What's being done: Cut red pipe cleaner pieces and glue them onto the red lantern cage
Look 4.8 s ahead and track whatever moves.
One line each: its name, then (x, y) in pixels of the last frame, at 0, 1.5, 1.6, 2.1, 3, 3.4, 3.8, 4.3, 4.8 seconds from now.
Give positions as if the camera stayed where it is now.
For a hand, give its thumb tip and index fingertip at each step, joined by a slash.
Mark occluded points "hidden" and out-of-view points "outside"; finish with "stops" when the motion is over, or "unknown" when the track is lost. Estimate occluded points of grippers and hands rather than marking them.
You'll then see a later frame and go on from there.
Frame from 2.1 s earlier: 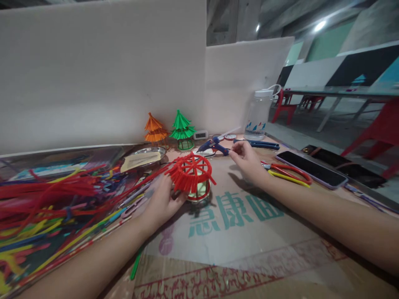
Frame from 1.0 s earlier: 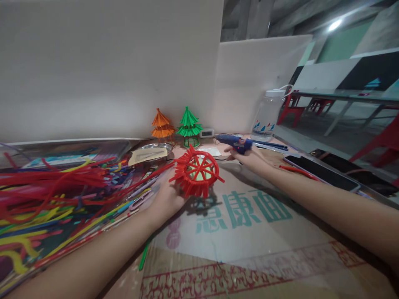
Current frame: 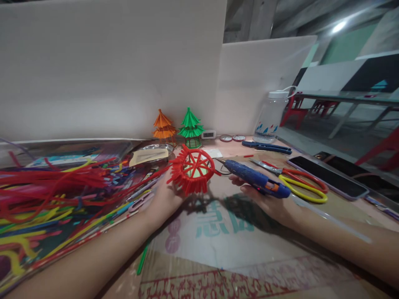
blue hot glue gun: (256, 179) (247, 189) (247, 188) (246, 192) (247, 192) (246, 191) (247, 190) (248, 187) (232, 161)
left hand: (192, 185)/(194, 175) (193, 184)/(195, 176) (193, 184)/(194, 176) (192, 184)/(192, 182) (192, 184)/(192, 180) (193, 184)/(193, 181) (194, 184)/(193, 182) (194, 185)/(193, 184) (194, 180)/(191, 175)
right hand: (238, 187)/(237, 180) (230, 197)/(231, 181) (230, 197)/(231, 182) (230, 200)/(228, 186) (231, 200)/(231, 184) (230, 200)/(230, 185) (231, 198)/(231, 184) (233, 197)/(232, 185) unknown

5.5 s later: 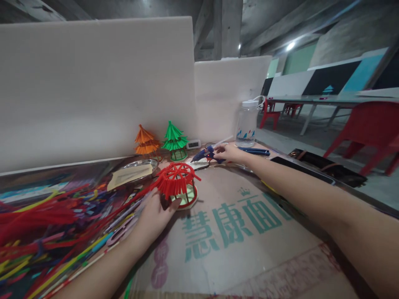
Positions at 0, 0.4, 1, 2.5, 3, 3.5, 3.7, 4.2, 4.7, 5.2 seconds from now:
red pipe cleaner lantern cage: (178, 184) (177, 184) (177, 185) (135, 158) (155, 172) (170, 183) (176, 188) (178, 188) stops
short red pipe cleaner piece: hidden hidden hidden hidden (189, 181) (203, 195) (205, 192) (198, 198) (196, 200) hidden
left hand: (181, 196)/(178, 189) (181, 195)/(175, 182) (179, 196)/(176, 186) (150, 168)/(146, 156) (166, 185)/(166, 175) unknown
right hand: (214, 156)/(214, 151) (237, 159)/(233, 159) (237, 155)/(234, 157) (170, 184)/(168, 183) (197, 190)/(192, 190) (197, 196)/(198, 206) (197, 197)/(199, 204) (197, 202)/(203, 220) (195, 204)/(202, 222) (197, 216)/(205, 214)

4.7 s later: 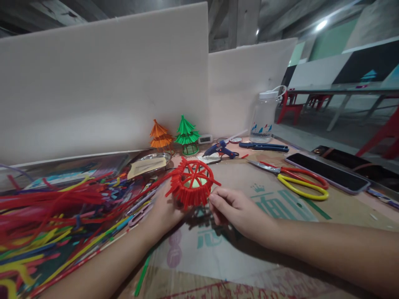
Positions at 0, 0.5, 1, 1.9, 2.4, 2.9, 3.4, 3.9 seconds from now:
red pipe cleaner lantern cage: (193, 184) (191, 182) (194, 184) (194, 185) (194, 185) (195, 185) (182, 176) (179, 176)
left hand: (194, 199)/(194, 194) (192, 197)/(193, 188) (193, 201)/(196, 188) (194, 202)/(198, 187) (194, 203)/(199, 187) (193, 203)/(198, 187) (188, 190)/(186, 189) (185, 188)/(181, 187)
right hand: (208, 197)/(214, 214) (209, 208)/(217, 207) (212, 203)/(208, 187) (211, 205)/(205, 186) (210, 209)/(203, 187) (213, 203)/(204, 190) (236, 149)/(238, 155) (259, 153)/(258, 155)

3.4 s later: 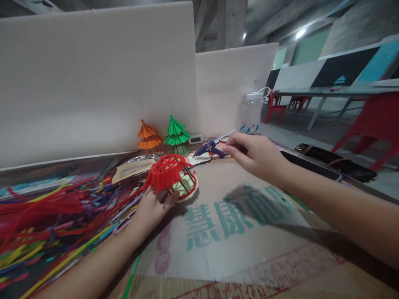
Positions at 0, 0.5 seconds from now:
right hand: (224, 148)/(226, 154) (247, 151)/(246, 153)

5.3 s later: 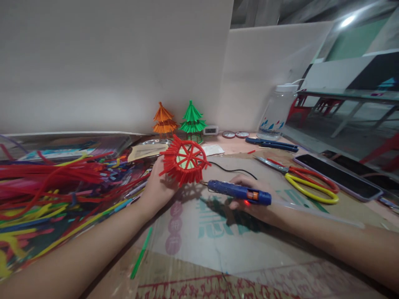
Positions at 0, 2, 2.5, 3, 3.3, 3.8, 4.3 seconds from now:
blue hot glue gun: (239, 192) (243, 192) (245, 190) (252, 140) (229, 137) (228, 140) (226, 140)
right hand: (225, 203)/(228, 192) (227, 202)/(229, 189) (228, 200)/(230, 188) (241, 146)/(241, 152) (227, 144)/(230, 144) (243, 146)/(239, 139) (256, 154)/(252, 154)

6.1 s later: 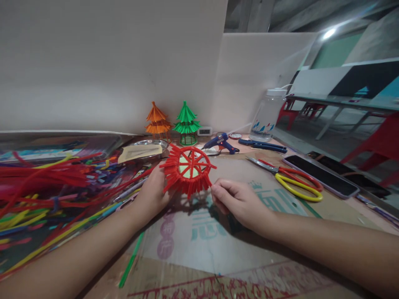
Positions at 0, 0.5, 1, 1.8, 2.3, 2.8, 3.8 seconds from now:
left hand: (180, 183)/(183, 171) (180, 181)/(185, 171) (179, 180)/(185, 172) (182, 183)/(184, 174) (186, 184)/(187, 173) (188, 185)/(188, 174) (184, 183)/(186, 174)
right hand: (209, 186)/(221, 206) (206, 189)/(209, 202) (205, 189)/(209, 202) (211, 191)/(212, 196) (211, 193)/(210, 196) (211, 195)/(208, 197) (213, 204)/(221, 217)

